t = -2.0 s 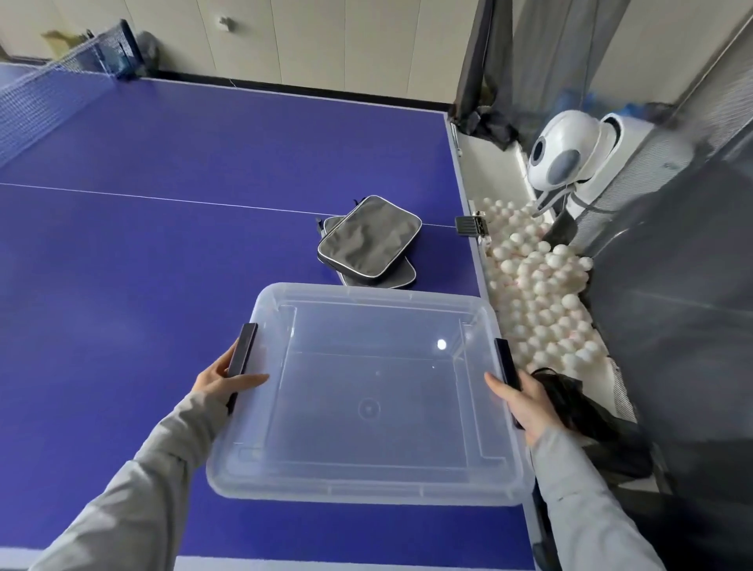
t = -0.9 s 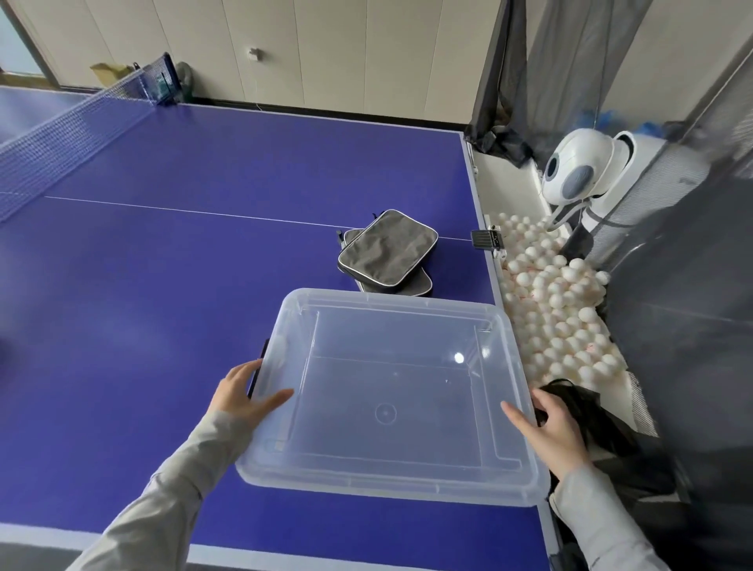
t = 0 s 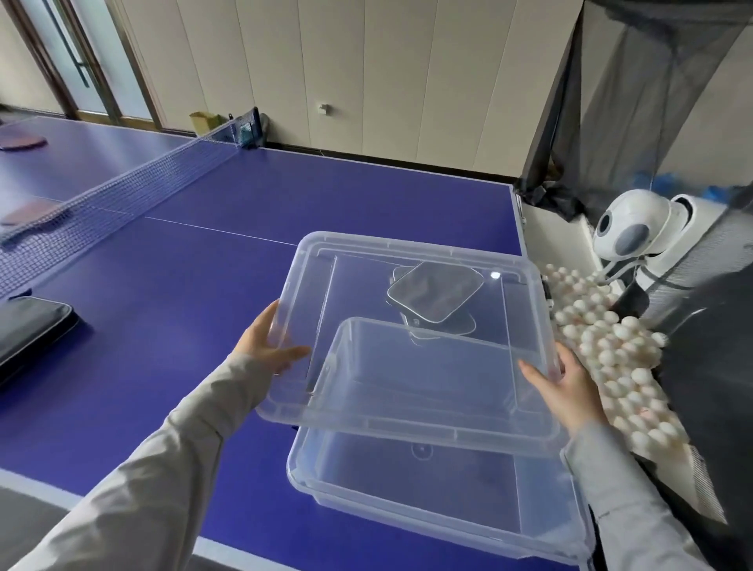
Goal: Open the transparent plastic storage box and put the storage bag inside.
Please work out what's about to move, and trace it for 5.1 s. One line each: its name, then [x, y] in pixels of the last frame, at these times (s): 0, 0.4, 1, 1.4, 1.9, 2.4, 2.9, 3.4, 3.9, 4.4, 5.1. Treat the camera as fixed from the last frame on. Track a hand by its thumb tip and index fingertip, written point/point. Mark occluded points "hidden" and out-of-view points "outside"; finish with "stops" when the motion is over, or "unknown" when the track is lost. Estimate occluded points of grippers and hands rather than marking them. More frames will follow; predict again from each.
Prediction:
transparent plastic box lid: [415, 336] [323, 282] [262, 262] [284, 279] stops
gray zippered bag with white piping: [26, 330] [26, 330] [26, 330] [26, 330] [26, 330] [26, 330] [26, 330] [26, 330] [16, 364] [34, 337] [137, 337]
left hand: [310, 350]/[298, 304] [222, 300]/[214, 277] [199, 266]/[198, 254] [232, 284]/[228, 282] [239, 287]/[234, 279] [212, 316]/[200, 303] [61, 371]/[44, 358] outside outside outside [20, 350]/[77, 342]
right hand: [518, 363]/[545, 342] [406, 307]/[438, 295] [321, 286]/[347, 282] [332, 303]/[352, 298] [337, 307]/[358, 303] [304, 333]/[331, 328] [194, 364]/[233, 348] [32, 359]/[82, 350] outside/[38, 350] [15, 316]/[63, 307] [57, 370]/[117, 367]

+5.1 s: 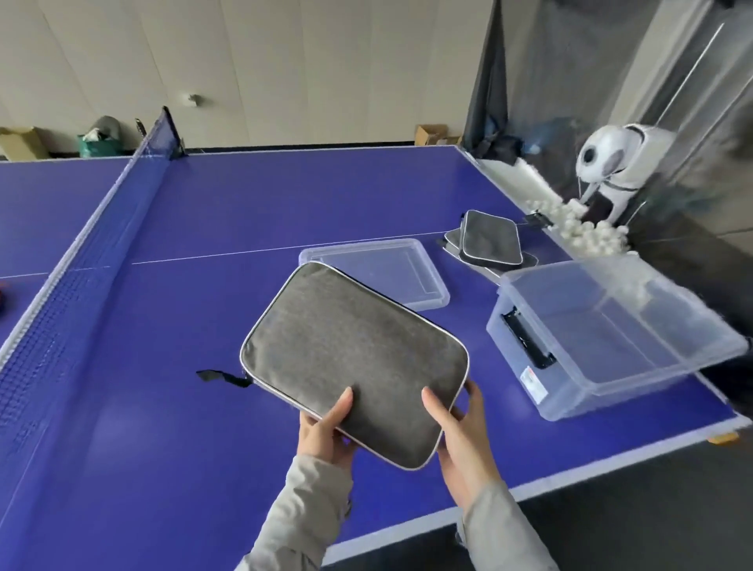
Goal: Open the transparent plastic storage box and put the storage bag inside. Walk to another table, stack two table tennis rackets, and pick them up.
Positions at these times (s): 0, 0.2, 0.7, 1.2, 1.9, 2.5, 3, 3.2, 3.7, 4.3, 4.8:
gray zippered bag with white piping: [355, 361] [465, 356] [618, 335] [632, 288] [595, 334] [581, 349] [576, 347] [576, 347] [576, 347] [576, 347] hidden
left hand: [360, 397]/[344, 381] [476, 414]/[442, 384] [562, 351]/[509, 309] [584, 304]/[540, 285] [582, 351]/[539, 344] [561, 363]/[528, 362] [565, 341]/[532, 322] [573, 309]/[547, 294] [517, 355]/[481, 347] outside outside
right hand: [423, 392]/[449, 370] [565, 391]/[569, 362] [722, 333]/[719, 311] [709, 270]/[701, 258] [631, 329]/[624, 316] [610, 346]/[609, 335] [616, 312]/[613, 298] [613, 287]/[604, 275] [534, 312]/[516, 293] outside outside

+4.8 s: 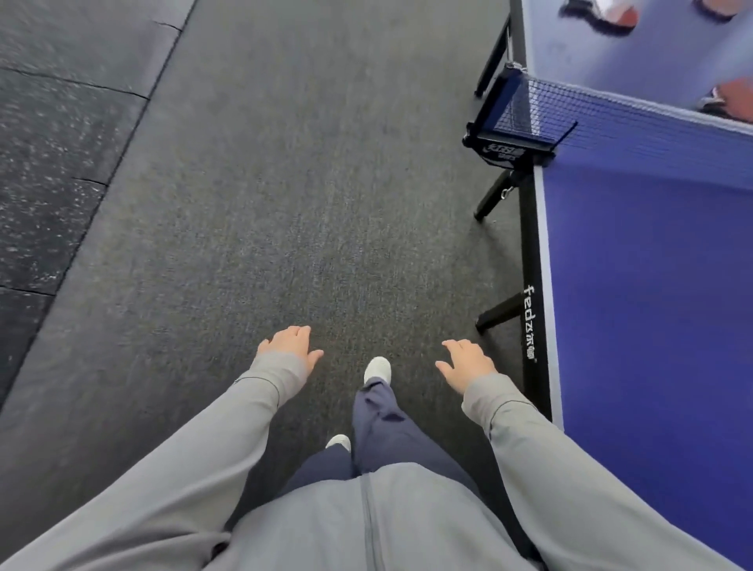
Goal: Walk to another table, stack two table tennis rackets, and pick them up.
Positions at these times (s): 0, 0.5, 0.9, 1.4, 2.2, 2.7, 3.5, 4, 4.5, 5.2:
red racket with gray-black handle: [733, 100] [733, 100] [733, 100] [733, 100] [733, 100] [733, 100] [733, 100] [741, 98] [655, 42] [615, 10]
left hand: [320, 347]/[306, 325] [321, 243]/[305, 233] [291, 165]/[279, 162] [317, 72]/[309, 71] [444, 3]/[445, 6] outside [577, 11]/[578, 6] [579, 11]/[586, 9] [584, 4]/[582, 13] [571, 6]/[577, 11]
right hand: [438, 359]/[446, 343] [430, 266]/[435, 259] [403, 185]/[412, 187] [398, 98]/[408, 105] [482, 51]/[488, 67] [544, 39]/[549, 55] [697, 91]/[707, 109] [710, 94]/[713, 111] [620, 39]/[621, 44] outside/[581, 13]

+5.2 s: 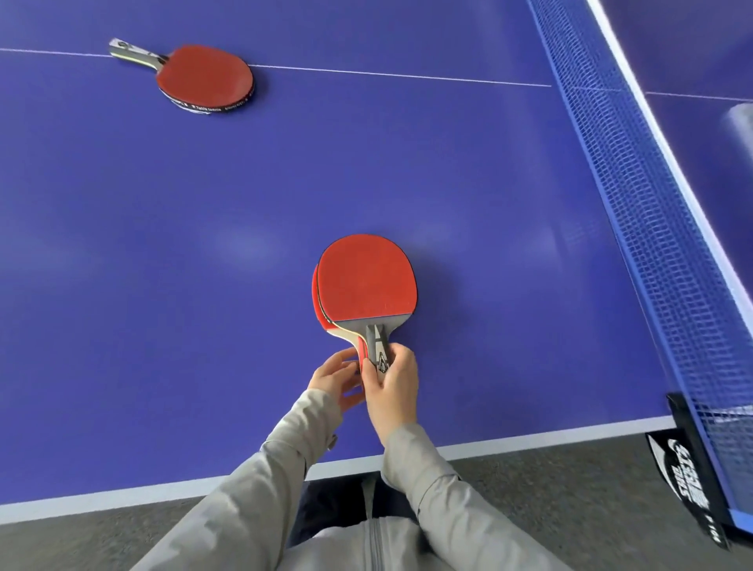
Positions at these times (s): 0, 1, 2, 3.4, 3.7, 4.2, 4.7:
red racket with red-and-black handle: [335, 308] [372, 330] outside outside outside [707, 293] [664, 289]
red racket with gray-black handle: [367, 288] [398, 321] outside outside outside [740, 280] [693, 277]
left hand: [358, 370]/[366, 356] [394, 385]/[389, 395] outside outside outside outside [742, 322]/[727, 341]
right hand: [362, 356]/[380, 351] [467, 489]/[488, 467] outside outside outside outside outside

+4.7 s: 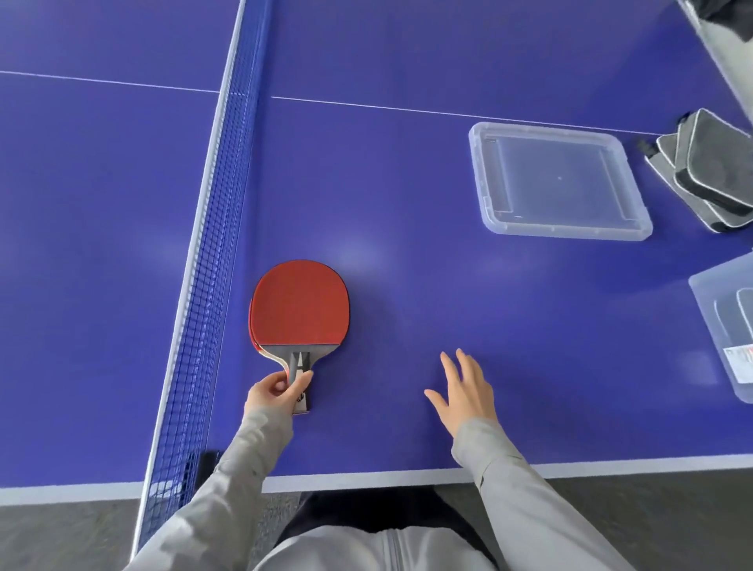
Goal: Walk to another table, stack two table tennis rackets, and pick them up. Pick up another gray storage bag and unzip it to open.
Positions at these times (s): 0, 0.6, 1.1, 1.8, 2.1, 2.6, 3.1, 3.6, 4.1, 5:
wrinkled gray zippered bag with white piping: [720, 159] [720, 159] [720, 159] [720, 159] [720, 159] [720, 159] [720, 159] [720, 162] [716, 153] outside
left hand: [310, 371]/[298, 393] [305, 373]/[296, 381] [317, 382]/[274, 366] [683, 431]/[652, 363] outside outside outside outside outside outside
right hand: [429, 384]/[446, 350] [429, 395]/[445, 355] [471, 405]/[488, 367] outside outside outside outside outside [751, 178]/outside outside

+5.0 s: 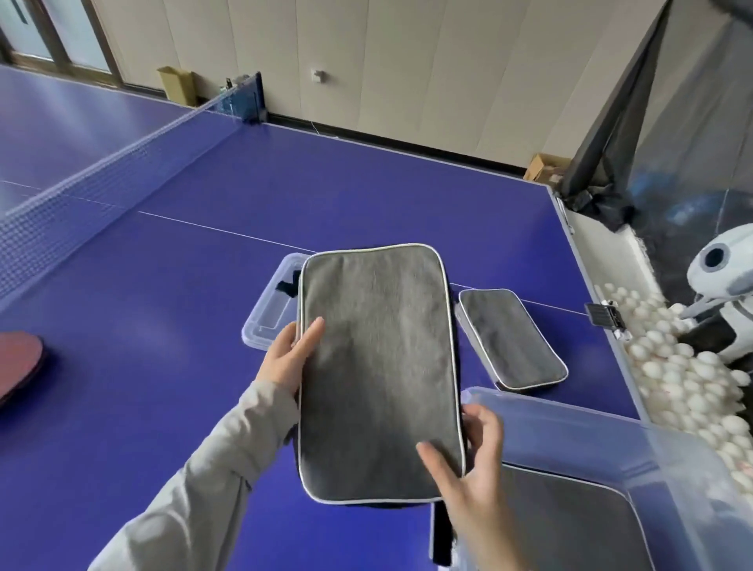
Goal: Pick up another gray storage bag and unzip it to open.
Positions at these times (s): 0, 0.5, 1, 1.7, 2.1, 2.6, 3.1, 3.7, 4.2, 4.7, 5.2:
wrinkled gray zippered bag with white piping: [378, 372] [72, 403] [31, 419] [55, 421] [57, 369] [59, 359] [65, 351] [134, 403] [135, 412] [121, 447] [173, 477]
left hand: [327, 317]/[331, 328] [60, 373]/[34, 340] outside outside outside outside outside [54, 364]/[67, 356] [117, 425]/[134, 390] [53, 424]/[69, 411] [45, 466]/[56, 433]
right hand: [409, 452]/[449, 412] [25, 287]/[58, 266] [47, 323]/[47, 322] [159, 365]/[147, 370] [132, 418]/[118, 421] [49, 475]/[30, 479] outside [142, 415]/[135, 400] [74, 458]/[85, 424] [138, 482]/[162, 425] [263, 525]/[275, 470]

